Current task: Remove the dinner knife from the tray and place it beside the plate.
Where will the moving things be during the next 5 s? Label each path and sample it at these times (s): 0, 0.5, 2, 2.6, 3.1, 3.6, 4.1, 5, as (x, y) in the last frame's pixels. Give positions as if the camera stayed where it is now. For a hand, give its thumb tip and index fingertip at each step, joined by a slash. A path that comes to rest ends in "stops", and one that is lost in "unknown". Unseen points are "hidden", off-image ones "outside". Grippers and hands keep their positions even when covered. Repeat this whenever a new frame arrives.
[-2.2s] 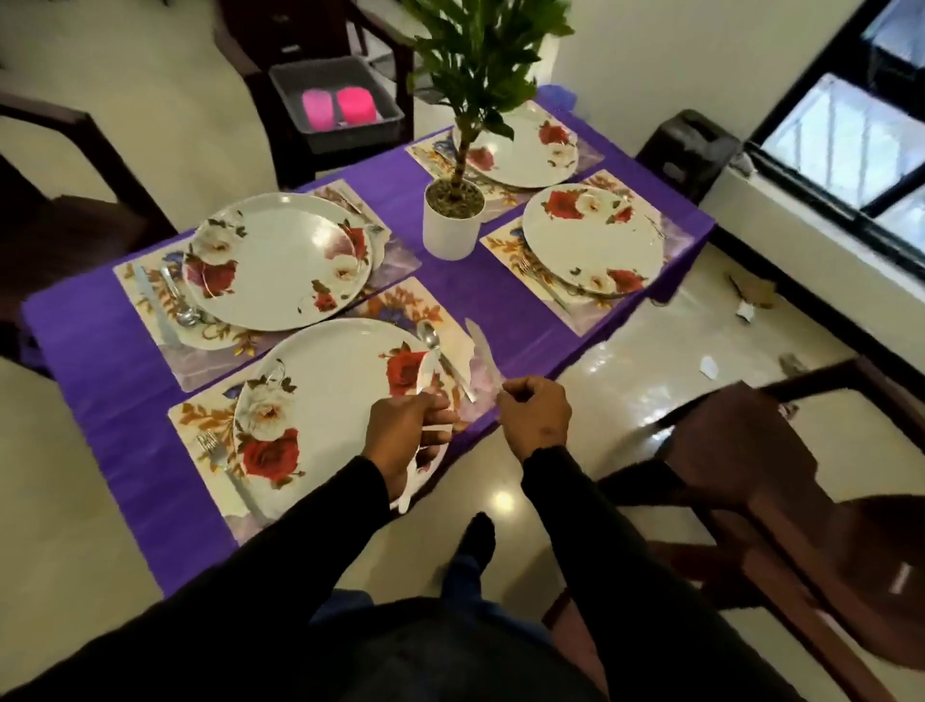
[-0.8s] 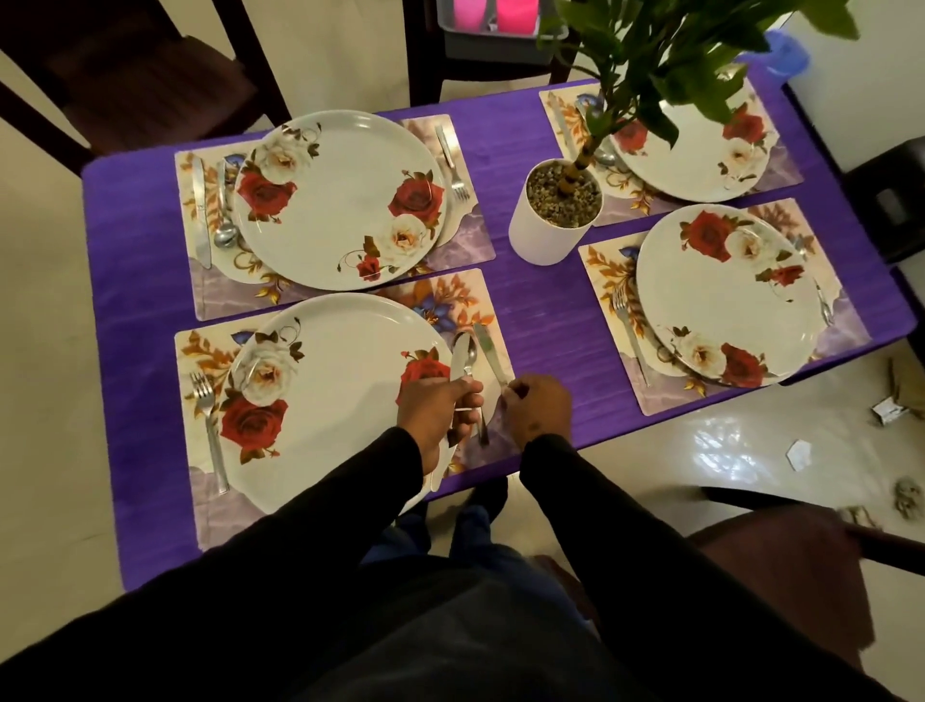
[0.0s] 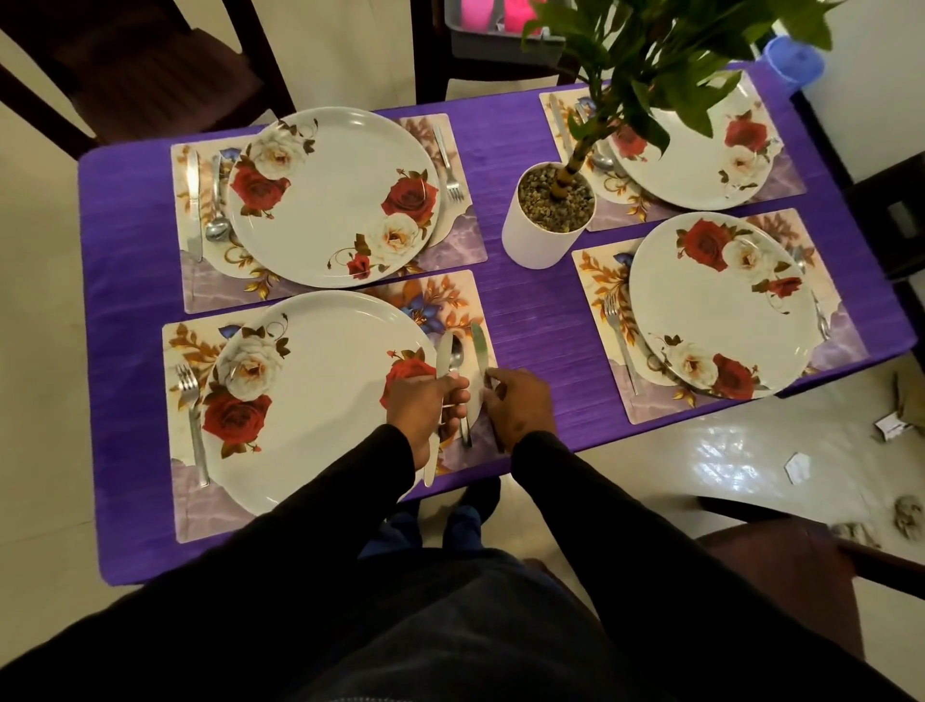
silver dinner knife: (437, 405) (472, 379) (759, 280) (800, 300) (799, 299) (808, 301) (799, 303) (792, 320)
left hand: (461, 375)/(469, 388) (483, 343)/(501, 350) (776, 282)/(771, 283) (846, 275)/(847, 277) (863, 289)/(845, 289) (839, 300)/(811, 293) (842, 305)/(819, 298) (851, 264)/(834, 255)
right hand: (485, 385)/(489, 371) (503, 337)/(506, 353) (790, 296)/(795, 279) (837, 297)/(825, 270) (844, 293)/(828, 271) (842, 287)/(828, 267) (840, 293)/(820, 268) (867, 239)/(848, 235)

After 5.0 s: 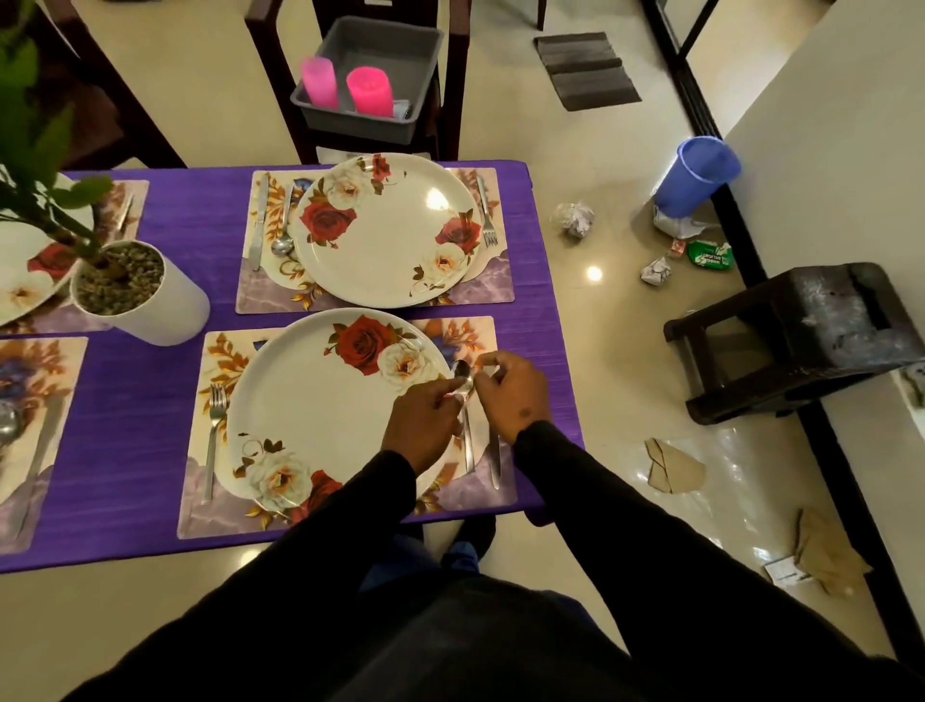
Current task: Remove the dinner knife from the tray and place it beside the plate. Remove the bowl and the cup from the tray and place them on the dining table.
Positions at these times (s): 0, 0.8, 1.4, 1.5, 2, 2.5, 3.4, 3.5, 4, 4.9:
pink plastic bowl: (369, 85) (369, 85) (369, 85) (369, 85) (369, 85) (369, 85) (369, 85) (369, 85) (365, 84) (363, 19)
left hand: (453, 391)/(460, 376) (558, 334)/(572, 353) (636, 302)/(644, 302) (632, 292)/(642, 293) (615, 153)/(619, 154) (565, 46)/(572, 48) (399, 16)/(400, 24) (383, 19)/(383, 33) (363, 57)/(361, 91) (343, 16)/(352, 37)
right hand: (479, 365)/(479, 357) (555, 312)/(553, 321) (638, 287)/(634, 289) (636, 279)/(635, 280) (636, 138)/(631, 148) (562, 21)/(561, 29) outside (383, 3)/(378, 7) (364, 66)/(363, 75) (373, 0)/(355, 11)

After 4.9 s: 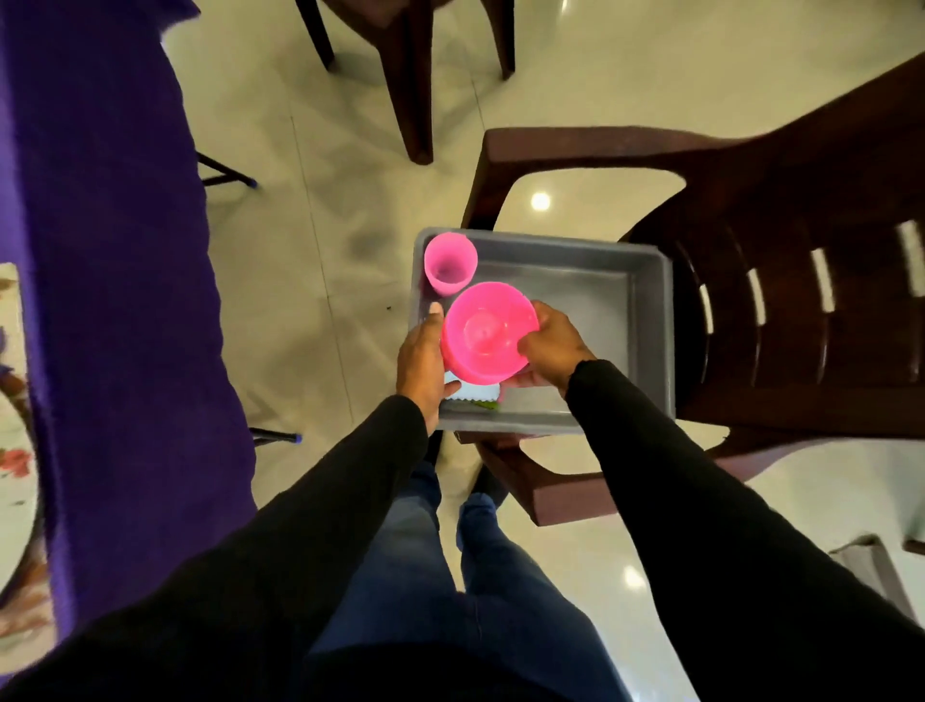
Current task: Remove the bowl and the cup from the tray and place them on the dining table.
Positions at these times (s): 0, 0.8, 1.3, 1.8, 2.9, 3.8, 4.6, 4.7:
pink plastic bowl: (490, 331) (243, 383) outside outside outside outside stops
left hand: (435, 308)/(449, 320) (118, 434)/(271, 381) outside outside outside outside outside outside
right hand: (523, 347)/(504, 314) (270, 375)/(238, 313) outside outside outside outside outside outside

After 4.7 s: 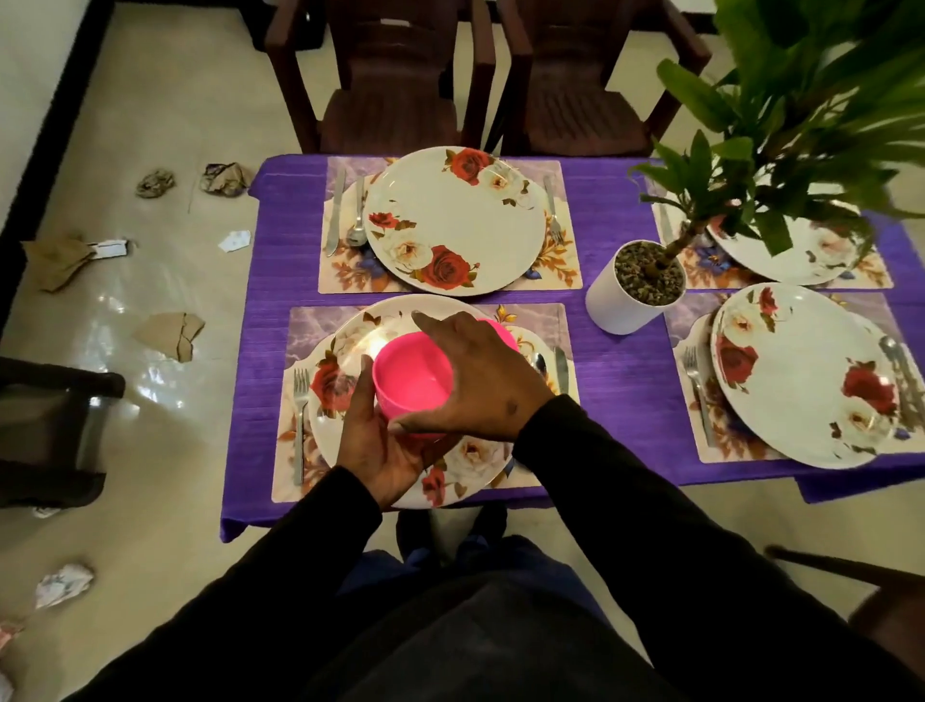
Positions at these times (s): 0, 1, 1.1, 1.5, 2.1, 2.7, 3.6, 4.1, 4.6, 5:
pink plastic bowl: (415, 375) (809, 372) (827, 366) (878, 318) (852, 337) stops
pink plastic bowl: hidden (735, 411) (746, 406) (775, 372) (810, 367) (839, 371) (898, 354) outside outside outside
left hand: (377, 365)/(434, 381) (729, 366)/(738, 390) (740, 365)/(747, 388) (759, 336)/(762, 358) (799, 339)/(792, 359) (818, 346)/(812, 356) (863, 334)/(846, 342) outside outside outside
right hand: (394, 427)/(417, 312) (810, 392)/(803, 313) (831, 382)/(820, 313) (885, 319)/(881, 277) (847, 373)/(858, 295) (889, 327)/(880, 300) outside/(895, 301) outside outside outside

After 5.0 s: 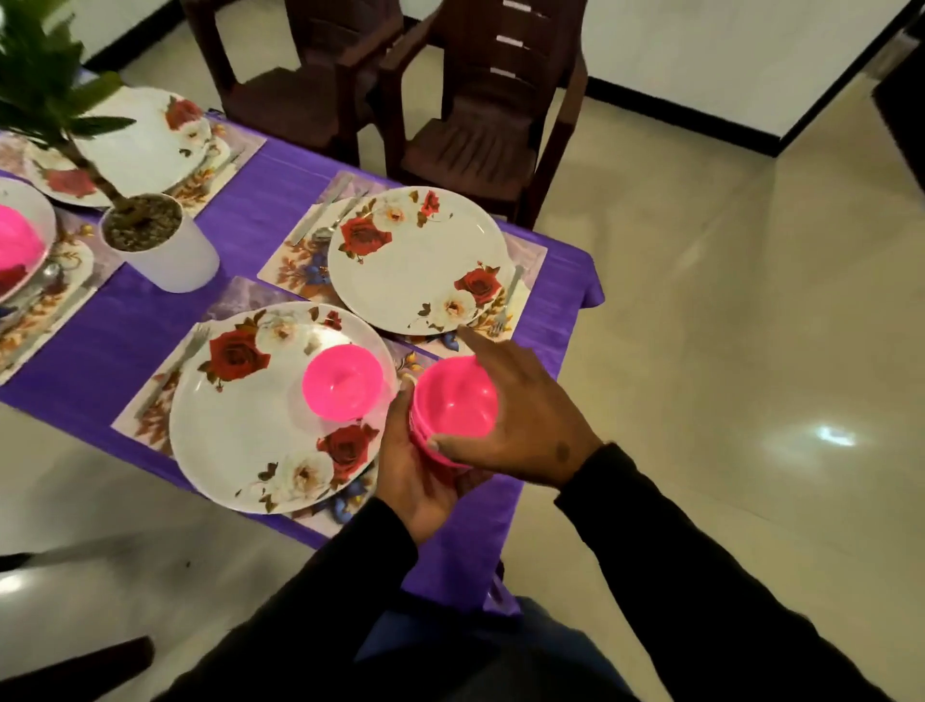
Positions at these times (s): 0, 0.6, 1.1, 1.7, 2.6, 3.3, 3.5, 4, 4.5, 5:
pink plastic bowl: (458, 400) (628, 322) (702, 193) (625, 37) (463, 16) (367, 171) (365, 237) (367, 275) (364, 269) (362, 267)
pink plastic bowl: (438, 446) (572, 378) (619, 275) (562, 134) (501, 81) (467, 182) (448, 195) (439, 207) (432, 218) (423, 214)
left hand: (417, 385)/(459, 389) (539, 351)/(568, 352) (594, 251)/(604, 257) (537, 115)/(550, 123) (492, 72)/(479, 87) (472, 189)/(447, 198) (457, 204)/(431, 217) (455, 219)/(422, 228) (448, 232)/(415, 238) (443, 227)/(412, 238)
right hand: (431, 441)/(463, 325) (644, 359)/(639, 246) (734, 202)/(720, 121) (641, 43)/outside outside (412, 152)/(329, 143) (404, 212)/(325, 228) (400, 248)/(336, 279) (402, 239)/(334, 274) (357, 231)/(318, 254)

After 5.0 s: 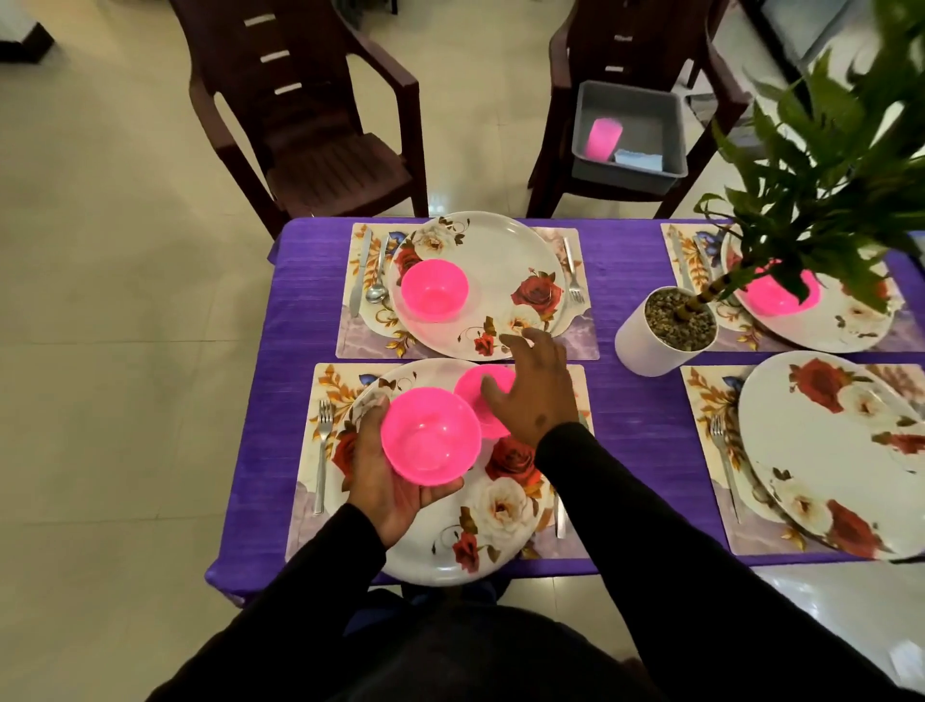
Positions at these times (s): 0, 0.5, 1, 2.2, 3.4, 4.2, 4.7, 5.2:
pink plastic bowl: (431, 436) (500, 420) (680, 437) outside (895, 396) (922, 396) stops
left hand: (389, 402)/(430, 406) (467, 388)/(501, 403) (661, 394)/(677, 419) (887, 389)/(876, 393) (893, 397)/(869, 403) (920, 380)/(906, 378) outside outside
right hand: (485, 376)/(506, 337) (467, 449)/(498, 352) (676, 493)/(713, 371) outside (897, 435)/(888, 353) outside outside outside

